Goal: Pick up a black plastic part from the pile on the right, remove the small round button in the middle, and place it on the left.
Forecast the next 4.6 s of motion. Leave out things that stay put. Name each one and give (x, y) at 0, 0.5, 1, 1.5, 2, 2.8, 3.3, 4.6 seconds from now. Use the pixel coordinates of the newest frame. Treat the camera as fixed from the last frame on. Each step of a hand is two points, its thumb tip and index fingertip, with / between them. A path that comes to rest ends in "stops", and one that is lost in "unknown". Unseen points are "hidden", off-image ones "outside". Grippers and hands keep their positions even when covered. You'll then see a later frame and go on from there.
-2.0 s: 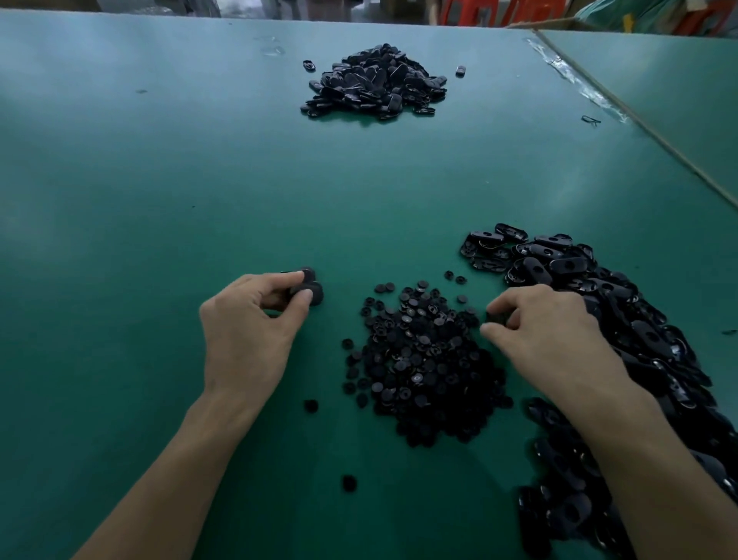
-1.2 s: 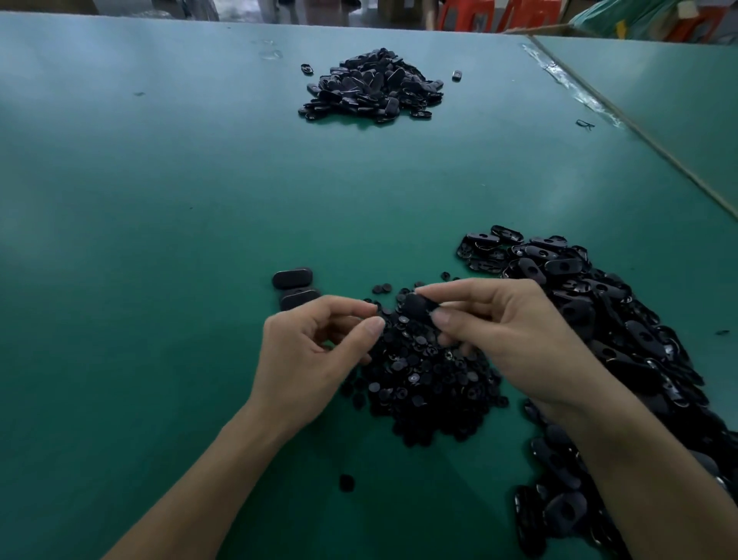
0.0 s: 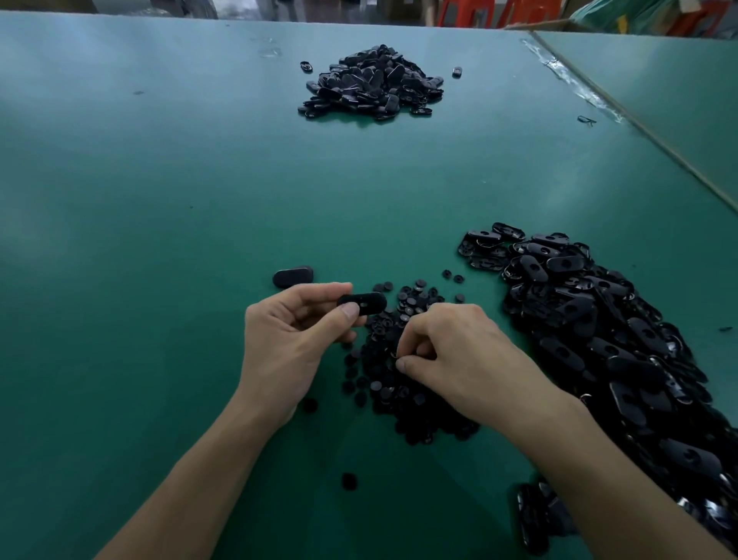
black oval plastic part: (362, 304) (371, 313) (367, 315) (365, 320) (366, 314) (372, 317) (365, 312) hidden
left hand: (361, 304)/(354, 288) (371, 325)/(364, 310) (371, 323)/(366, 309) (371, 329)/(368, 313) (365, 321)/(361, 309) (372, 331)/(371, 309) (366, 319)/(361, 304) (336, 301)/(333, 307)
right hand: (395, 354)/(399, 359) (383, 313)/(377, 301) (385, 310)/(369, 308) (377, 314)/(377, 317) (381, 314)/(366, 300) (381, 328)/(377, 325) (391, 312)/(373, 296) (514, 275)/(501, 249)

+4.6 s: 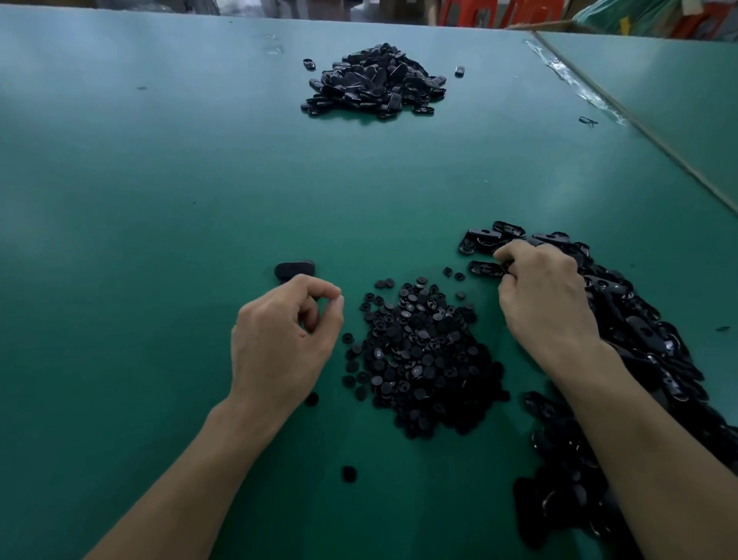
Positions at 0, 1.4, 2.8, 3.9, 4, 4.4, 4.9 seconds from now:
black oval plastic part: (510, 263) (372, 308) (365, 300) (366, 302) (367, 302) (370, 306) (372, 308)
left hand: (338, 296)/(335, 302) (372, 311)/(365, 298) (359, 307)/(357, 295) (360, 309)/(357, 298) (359, 308)/(358, 298) (363, 315)/(360, 302) (364, 313)/(362, 302)
right hand: (515, 273)/(502, 248) (385, 309)/(384, 318) (402, 329)/(404, 328) (417, 318)/(404, 323) (419, 315)/(401, 313) (402, 314)/(392, 314) (398, 307)/(379, 300)

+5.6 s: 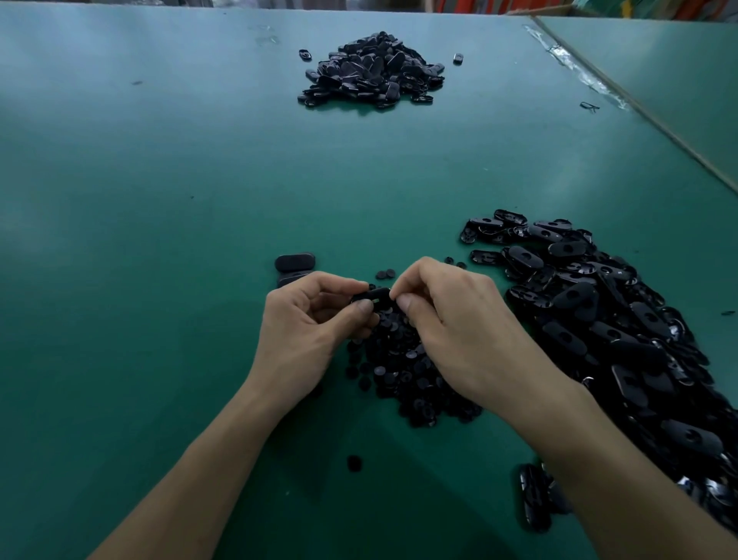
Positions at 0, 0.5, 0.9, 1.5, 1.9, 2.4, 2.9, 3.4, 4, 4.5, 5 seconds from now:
black oval plastic part: (374, 298) (369, 297) (373, 298) (372, 305) (371, 309) (372, 296) (378, 297) (371, 300) (308, 285) (308, 294) hidden
left hand: (369, 306)/(366, 293) (370, 303)/(364, 291) (371, 306)/(365, 292) (380, 317)/(380, 299) (382, 314)/(382, 302) (375, 306)/(371, 292) (374, 309)/(374, 287) (373, 311)/(368, 294) (311, 270)/(310, 254) (301, 272)/(300, 260) (324, 281)/(324, 279)
right hand: (401, 290)/(389, 299) (390, 298)/(375, 310) (389, 303)/(383, 294) (387, 301)/(371, 300) (393, 308)/(374, 298) (384, 298)/(368, 285) (389, 303)/(378, 300) (385, 303)/(373, 302) (475, 271)/(476, 238) (515, 270)/(493, 253) (507, 250)/(485, 240)

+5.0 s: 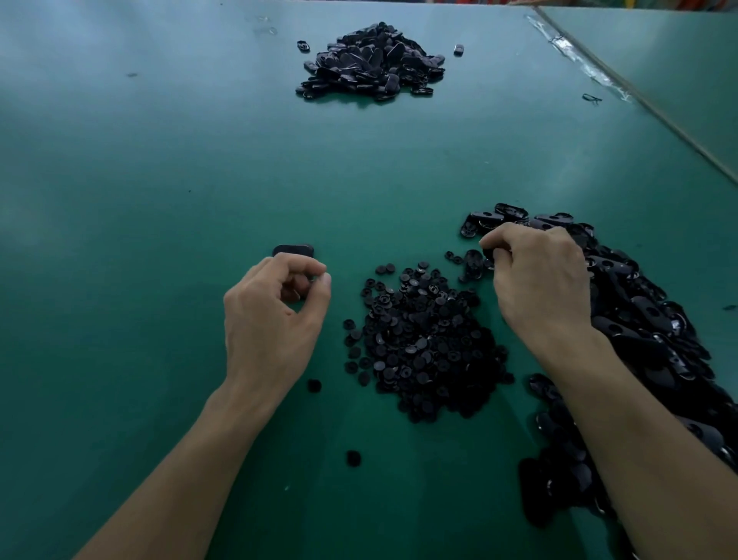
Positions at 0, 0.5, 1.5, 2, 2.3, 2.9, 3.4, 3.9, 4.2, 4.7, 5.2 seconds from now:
black oval plastic part: hidden (495, 267) (380, 295) (378, 300) (366, 291) (354, 279) (370, 281) (367, 282) (369, 295) stops
left hand: (322, 276)/(323, 273) (328, 276)/(329, 275) (370, 292)/(374, 273) (382, 310)/(377, 288) (374, 295)/(375, 272) (364, 291)/(354, 261) (371, 291)/(376, 276) (369, 296)/(359, 274) (377, 302)/(377, 281) (380, 303)/(380, 280) (381, 309)/(378, 289)
right hand: (507, 244)/(486, 234) (512, 253)/(494, 227) (392, 295)/(393, 296) (393, 301)/(391, 300) (392, 303)/(378, 301) (400, 327)/(389, 327) (416, 298)/(392, 307) (408, 291)/(408, 292) (389, 297)/(379, 301) (397, 298)/(377, 282) (393, 296)/(374, 295)

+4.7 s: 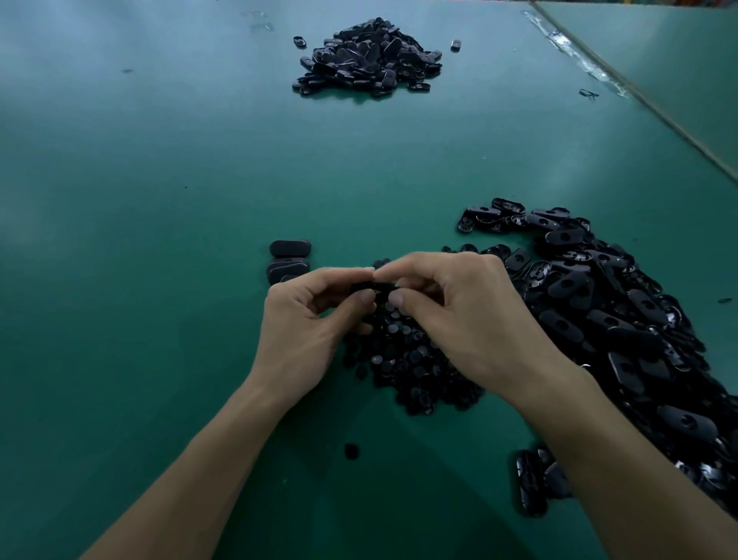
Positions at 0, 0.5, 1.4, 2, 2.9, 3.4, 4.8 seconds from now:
left hand: (376, 297)/(376, 274) (377, 302)/(374, 283) (372, 296)/(368, 286) (379, 303)/(374, 281) (382, 308)/(379, 293) (380, 306)/(375, 292) (337, 281)/(337, 281)
right hand: (393, 292)/(373, 275) (389, 290)/(371, 289) (387, 293)/(363, 283) (388, 298)/(376, 288) (392, 303)/(379, 293) (391, 303)/(374, 293) (477, 259)/(465, 235)

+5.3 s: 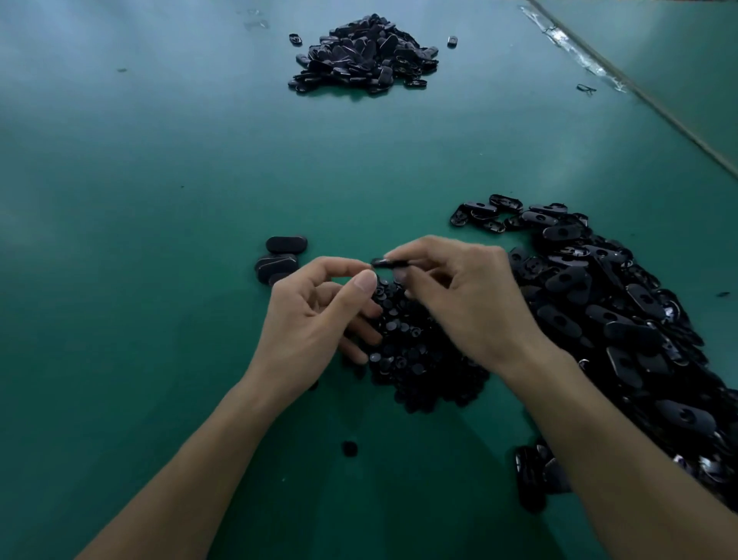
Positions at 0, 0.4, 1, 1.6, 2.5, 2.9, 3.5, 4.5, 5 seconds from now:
black oval plastic part: (391, 263) (373, 286) (384, 286) (368, 278) (375, 282) (373, 287) (373, 290) (370, 290) (365, 288)
left hand: (368, 274)/(372, 278) (371, 289)/(377, 275) (367, 286)/(373, 275) (357, 277)/(360, 269) (360, 281)/(363, 273) (375, 293)/(373, 287) (369, 295)/(370, 284) (374, 301)/(372, 284) (370, 294)/(367, 280)
right hand: (401, 267)/(384, 258) (384, 297)/(370, 269) (396, 275)/(390, 271) (400, 300)/(397, 301) (406, 271)/(404, 276) (387, 282)/(380, 280) (389, 291)/(373, 287) (388, 288)/(376, 286) (382, 288)/(369, 273)

